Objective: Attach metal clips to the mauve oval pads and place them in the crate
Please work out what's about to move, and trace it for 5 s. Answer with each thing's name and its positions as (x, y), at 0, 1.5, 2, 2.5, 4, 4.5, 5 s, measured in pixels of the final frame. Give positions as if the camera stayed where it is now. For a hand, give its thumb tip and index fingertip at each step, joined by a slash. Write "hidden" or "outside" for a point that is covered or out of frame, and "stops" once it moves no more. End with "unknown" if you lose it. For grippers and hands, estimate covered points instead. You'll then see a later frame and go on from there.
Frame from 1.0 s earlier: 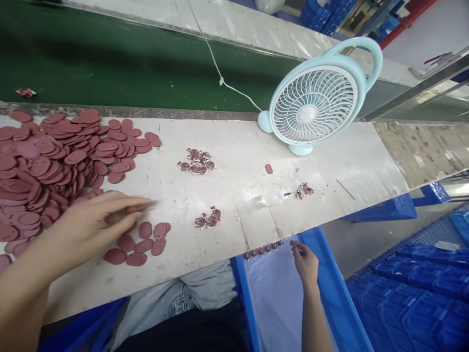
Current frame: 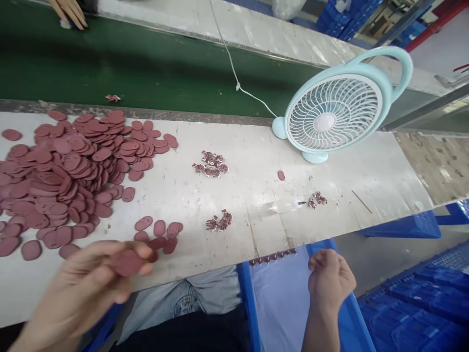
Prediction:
clear glue bottle: (281, 206) hidden hidden (274, 187) (251, 280) (243, 283) (238, 285)
mauve oval pad: (127, 262) hidden hidden (177, 267) (186, 274) stops
metal clip: (113, 98) (132, 78) (177, 130) hidden hidden hidden hidden
right hand: (325, 249)/(313, 250) (154, 103)/(160, 96) (202, 145)/(204, 139) (269, 194)/(276, 184) (223, 277)/(229, 257) (219, 280)/(226, 257) (222, 285)/(225, 257)

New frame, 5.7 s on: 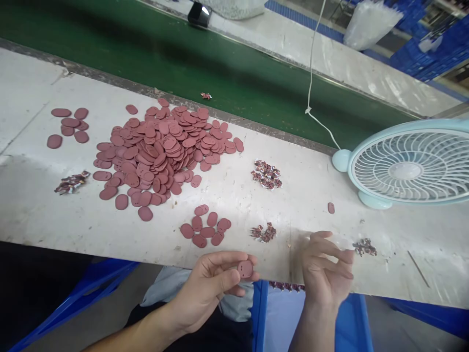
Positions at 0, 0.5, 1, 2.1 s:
clear glue bottle: (324, 269) (327, 244) stops
mauve oval pad: (245, 269) (245, 271) (247, 271) (253, 278)
metal clip: hidden (276, 229) (269, 286) (261, 273)
left hand: (242, 270)/(246, 257) (240, 272)/(245, 258) (244, 283)/(248, 261) (250, 285)/(250, 286)
right hand: (352, 253)/(331, 233) (273, 225)/(275, 219) (270, 288)/(275, 281) (261, 278)/(262, 273)

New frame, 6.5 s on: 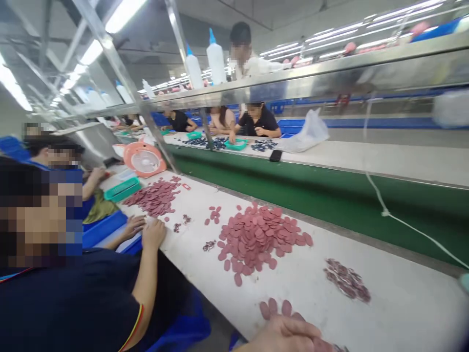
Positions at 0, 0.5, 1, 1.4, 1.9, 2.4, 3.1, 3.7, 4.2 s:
mauve oval pad: (321, 345) outside outside outside outside outside (313, 348) outside outside
metal clip: hidden hidden hidden hidden hidden hidden (356, 351) outside outside
left hand: outside/(317, 334) outside outside outside outside outside (308, 348)/(312, 334) outside/(317, 344) outside

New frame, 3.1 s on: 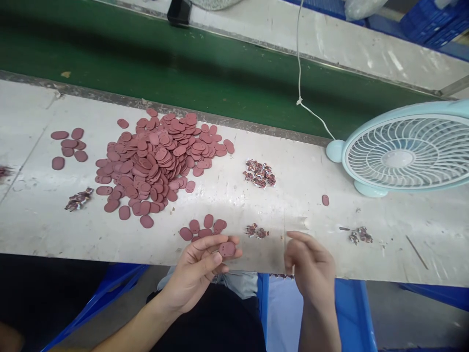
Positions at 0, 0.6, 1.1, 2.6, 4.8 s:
mauve oval pad: (227, 250) (231, 254) (239, 260) (248, 264) (337, 276)
metal clip: (262, 233) (272, 239) (272, 270) (258, 260) (343, 277)
left hand: (223, 253)/(226, 239) (228, 258)/(231, 244) (235, 269)/(238, 253) (245, 270)/(244, 267) (221, 239)/(221, 224)
right hand: (302, 243)/(294, 230) (273, 239)/(271, 228) (269, 265)/(267, 262) (256, 260)/(253, 256) (344, 272)/(348, 273)

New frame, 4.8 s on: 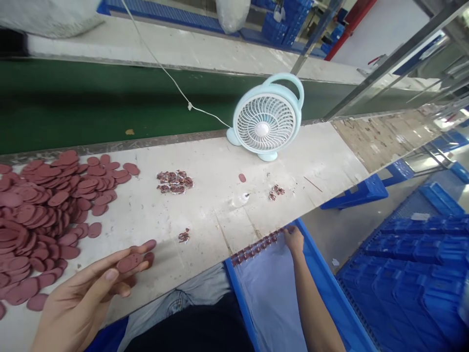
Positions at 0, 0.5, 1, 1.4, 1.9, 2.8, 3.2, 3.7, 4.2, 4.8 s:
clear glue bottle: (238, 200) (238, 200) (228, 218) (215, 240) (215, 255) (212, 261) (201, 264) (201, 263) (206, 236) (211, 211)
mauve oval pad: (129, 263) (135, 283) (144, 276) (155, 277) (161, 271) (157, 276) (154, 278) (156, 278) (145, 281) (133, 280)
left hand: (127, 266)/(132, 251) (125, 285)/(141, 272) (138, 279)/(150, 259) (155, 287)/(159, 257) (158, 275)/(163, 257) (159, 283)/(159, 261) (155, 284)/(153, 265) (157, 284)/(155, 263) (147, 290)/(141, 270) (126, 286)/(128, 271)
right hand: (288, 224)/(291, 224) (249, 219)/(248, 229) (243, 196)/(229, 195) (199, 239)/(186, 243) (186, 259)/(189, 246) (187, 268)/(189, 250) (184, 269)/(185, 251) (185, 273)/(185, 252) (228, 210)/(220, 202) (176, 236)/(185, 234)

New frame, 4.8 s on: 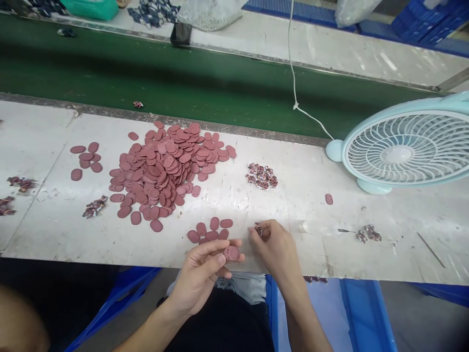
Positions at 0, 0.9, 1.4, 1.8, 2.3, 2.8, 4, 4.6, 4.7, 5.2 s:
mauve oval pad: (232, 253) (244, 261) (248, 263) (251, 264) (253, 265) (220, 246) (203, 231) (216, 246) (220, 247) (225, 248)
metal clip: (261, 231) (253, 260) (259, 262) (263, 262) (263, 261) (262, 216) (254, 223) stops
bunch of metal clips: hidden hidden hidden hidden (265, 181) (265, 181) (263, 177) (270, 220) (267, 220) (265, 219)
left hand: (226, 255)/(228, 243) (241, 271)/(239, 259) (246, 275)/(245, 268) (251, 274)/(251, 271) (251, 274)/(254, 270) (218, 252)/(216, 253) (199, 229)/(200, 236) (213, 245)/(211, 250) (216, 247)/(214, 252) (223, 249)/(224, 237)
right hand: (253, 228)/(259, 229) (252, 269)/(250, 255) (254, 268)/(251, 256) (260, 268)/(255, 256) (261, 264)/(258, 259) (262, 220)/(261, 212) (264, 194)/(259, 182) (280, 220)/(276, 215) (275, 218)/(269, 216) (276, 216)/(272, 216)

